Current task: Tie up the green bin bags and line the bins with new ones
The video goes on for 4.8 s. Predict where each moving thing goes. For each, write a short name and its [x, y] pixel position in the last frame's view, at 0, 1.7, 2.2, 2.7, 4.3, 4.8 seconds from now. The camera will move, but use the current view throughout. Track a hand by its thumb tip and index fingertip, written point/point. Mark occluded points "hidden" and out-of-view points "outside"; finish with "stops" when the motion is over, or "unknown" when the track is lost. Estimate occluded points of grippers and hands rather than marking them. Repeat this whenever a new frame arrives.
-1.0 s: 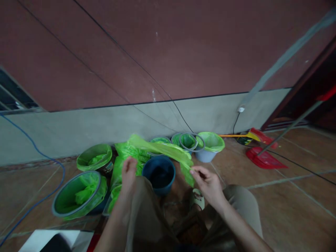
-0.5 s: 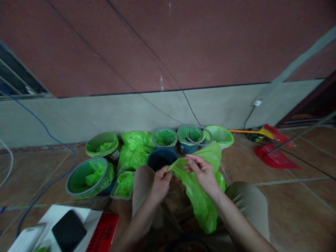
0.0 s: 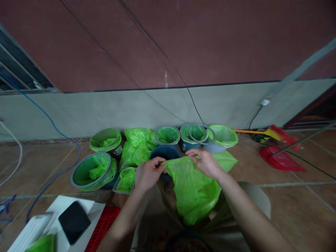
green plastic bin bag: [194, 183] [204, 166] [200, 168] [214, 151] [217, 165] [218, 163]
left hand: [167, 165]/[168, 164] [163, 172]/[164, 171] [152, 161]/[154, 161] unknown
right hand: [191, 156]/[185, 155] [256, 113]/[254, 113] unknown

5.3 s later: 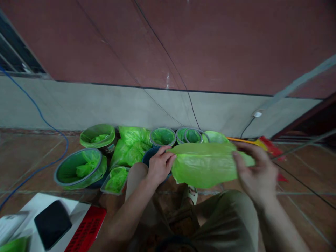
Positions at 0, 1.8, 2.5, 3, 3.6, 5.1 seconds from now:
green plastic bin bag: [206, 165] [267, 185] [245, 185] [250, 174] [251, 173] [149, 182]
right hand: [234, 155]/[235, 146] [268, 194]/[268, 188] [291, 200]/[292, 191] [316, 177]/[324, 176] [316, 174]/[323, 174] [128, 232]/[124, 216]

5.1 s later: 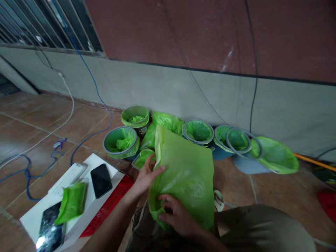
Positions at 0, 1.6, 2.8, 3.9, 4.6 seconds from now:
green plastic bin bag: [185, 178] [175, 189] [193, 179] [180, 145] [175, 149]
right hand: [159, 219]/[156, 201] [217, 172]/[212, 170] [267, 177]/[260, 173] [229, 152]/[227, 150] [221, 152]/[220, 153]

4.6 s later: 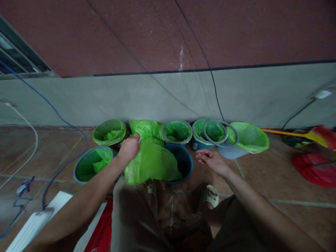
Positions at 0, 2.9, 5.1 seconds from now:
green plastic bin bag: [151, 162] [178, 167] [174, 167]
left hand: [139, 141]/[138, 139] [158, 150]/[163, 149] [172, 148]/[173, 144]
right hand: [195, 154]/[196, 154] [190, 159]/[192, 161] [184, 147]/[183, 150]

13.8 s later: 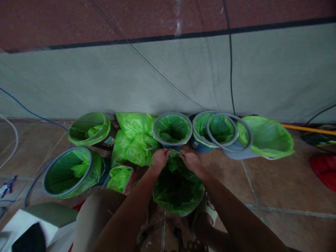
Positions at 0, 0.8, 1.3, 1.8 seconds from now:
left hand: [169, 151]/[168, 152] [165, 153]/[166, 150] [161, 161]/[164, 161] [158, 151]/[160, 150]
right hand: [180, 155]/[179, 152] [188, 159]/[194, 153] [181, 158]/[181, 156] unknown

